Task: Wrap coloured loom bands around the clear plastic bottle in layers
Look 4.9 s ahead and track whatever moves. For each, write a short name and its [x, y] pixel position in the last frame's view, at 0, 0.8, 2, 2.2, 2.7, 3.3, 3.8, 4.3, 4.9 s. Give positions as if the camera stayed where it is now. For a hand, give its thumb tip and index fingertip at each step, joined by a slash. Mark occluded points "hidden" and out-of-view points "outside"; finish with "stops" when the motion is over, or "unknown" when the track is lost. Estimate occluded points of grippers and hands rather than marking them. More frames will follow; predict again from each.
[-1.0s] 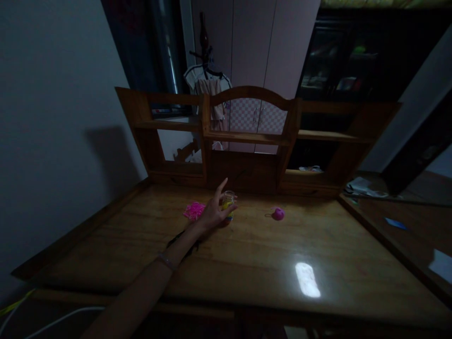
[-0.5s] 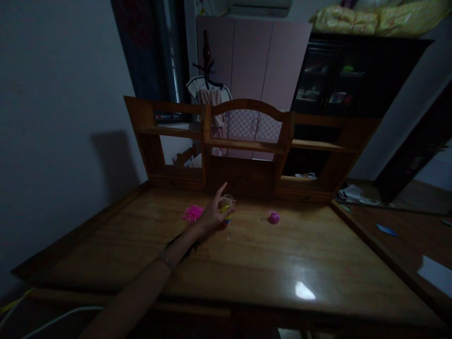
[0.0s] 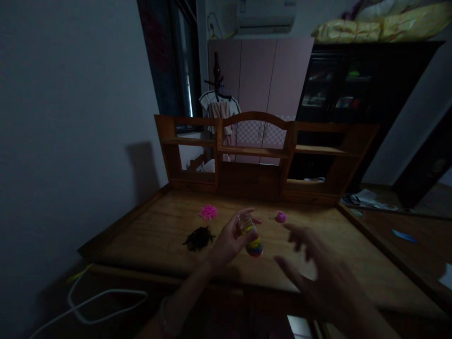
clear plastic bottle with coloured bands: [251, 235] [232, 229] [224, 234] [225, 230] [230, 224] [232, 218] [234, 218] [235, 218] [238, 219]
bunch of black loom bands: [199, 238] [199, 238] [203, 237] [204, 235] [211, 228] [212, 234] stops
left hand: [256, 233]/[252, 211] [196, 254]/[184, 237] [207, 243]/[204, 236] [208, 238]/[204, 228] [212, 218]/[213, 216] [219, 210]/[219, 210] [224, 209]/[227, 210] [227, 206]/[226, 204] [230, 202]/[234, 205]

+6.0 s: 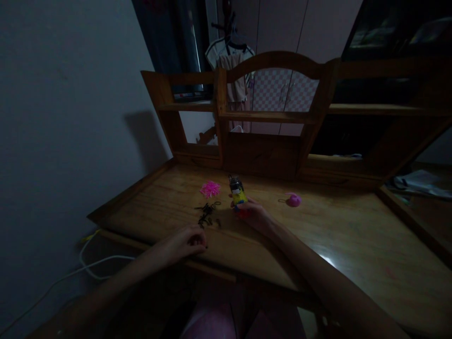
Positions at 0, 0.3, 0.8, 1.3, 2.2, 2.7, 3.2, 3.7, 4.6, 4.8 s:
clear plastic bottle with coloured bands: [239, 198] [239, 198] [239, 198] [238, 198] [233, 202] stops
left hand: [205, 247]/[204, 246] [202, 227]/[202, 228] [208, 222]/[218, 204] [210, 217]/[215, 214] [222, 184]/[223, 182] [225, 185]/[227, 184] [231, 177]/[235, 171] [242, 187]/[246, 173] [226, 190]/[243, 174] [227, 190]/[241, 172]
right hand: [239, 207]/[234, 197] [239, 207]/[233, 198] [238, 207]/[234, 198] [238, 208]/[233, 199] [234, 215]/[229, 204] stops

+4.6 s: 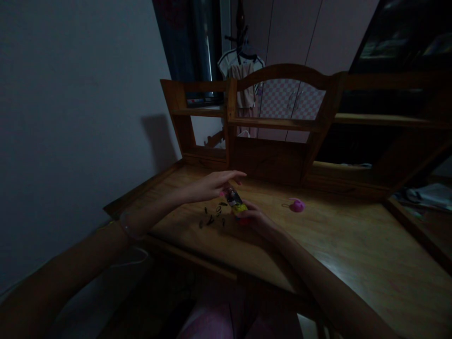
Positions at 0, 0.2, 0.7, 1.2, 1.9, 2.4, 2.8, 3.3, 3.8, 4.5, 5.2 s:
clear plastic bottle with coloured bands: [237, 205] [238, 206] [245, 197] [251, 195] [251, 195] [251, 194] [251, 195] [251, 195] [251, 194] [242, 201] [241, 203]
left hand: [231, 191]/[248, 177] [232, 191]/[246, 175] [220, 189]/[226, 188] unknown
right hand: [239, 216]/[233, 203] [238, 218]/[233, 205] [244, 205]/[242, 197] [250, 200]/[250, 193] [249, 200]/[250, 193] [249, 201]/[249, 193] [249, 201]/[248, 195] [250, 201]/[248, 194] [250, 200]/[249, 196] [241, 209]/[239, 199] [241, 213]/[238, 201]

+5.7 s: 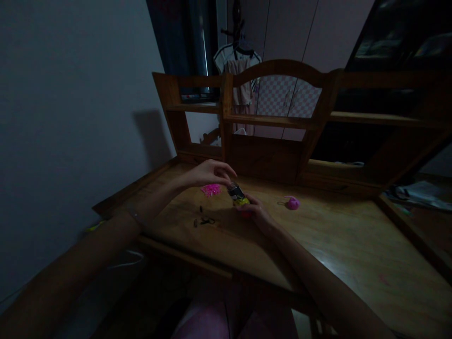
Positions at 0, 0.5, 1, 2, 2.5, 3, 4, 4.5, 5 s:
clear plastic bottle with coloured bands: [239, 198] [259, 185] [258, 186] [251, 191] [249, 191] [249, 191] [248, 192] [247, 194] [237, 204]
bunch of black loom bands: [204, 219] [204, 219] [206, 219] [206, 219] [206, 222] [195, 212] [198, 218] [198, 219] [221, 188]
left hand: [232, 185]/[236, 178] [231, 198]/[237, 196] [216, 210]/[216, 213] [206, 223]/[208, 221] [205, 221]/[205, 220] [196, 216]/[194, 214] [199, 223]/[203, 225] [195, 223]/[196, 224] [221, 192]/[220, 189]
right hand: [239, 208]/[236, 197] [257, 192]/[257, 186] [257, 192]/[256, 186] [250, 198]/[248, 190] [249, 199]/[247, 191] [249, 199]/[247, 191] [248, 200]/[247, 193] [247, 202]/[245, 194] [239, 214]/[233, 203]

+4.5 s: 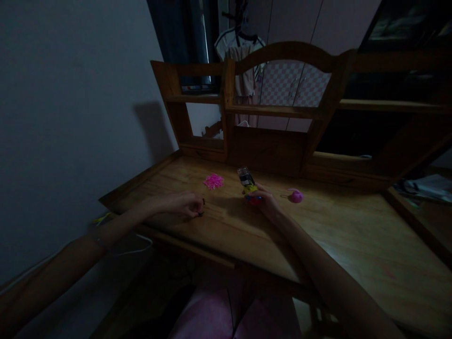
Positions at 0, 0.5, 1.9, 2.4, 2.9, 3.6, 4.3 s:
clear plastic bottle with coloured bands: [249, 186] [239, 196] [241, 192] [241, 194] stops
bunch of black loom bands: [201, 211] [224, 180] [237, 187] [237, 189] [234, 190] stops
left hand: [198, 215]/[199, 216] [223, 185]/[223, 181] [205, 201]/[205, 202] [192, 214]/[190, 216] [215, 186]/[211, 179] [225, 178]/[225, 176] [227, 172]/[231, 182]
right hand: [249, 194]/[248, 187] [241, 206]/[235, 195] [243, 204]/[238, 193] [244, 203]/[238, 194] [241, 206]/[235, 195] stops

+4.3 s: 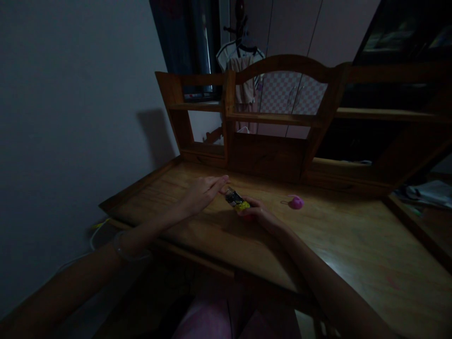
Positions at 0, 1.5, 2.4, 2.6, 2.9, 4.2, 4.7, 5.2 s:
clear plastic bottle with coloured bands: [239, 202] [241, 196] [232, 185] [228, 185] [227, 184] [222, 174] stops
bunch of black loom bands: [234, 199] [239, 186] [226, 184] [225, 184] [224, 183] [221, 172] stops
bunch of pink loom bands: [213, 186] [213, 186] [205, 173] [206, 173] [205, 172] [204, 152] [207, 157] [208, 157]
left hand: [227, 178]/[231, 189] [219, 175]/[217, 168] [214, 191]/[217, 182] [215, 188]/[217, 183] [215, 184]/[216, 182] [203, 164]/[212, 168] [208, 167]/[217, 162] [214, 170]/[216, 173]
right hand: [241, 213]/[234, 201] [240, 201]/[237, 190] [234, 190]/[229, 188] [233, 189]/[230, 189] [230, 188]/[227, 188] [220, 179]/[215, 173] [217, 181]/[215, 179] [219, 181]/[213, 175]

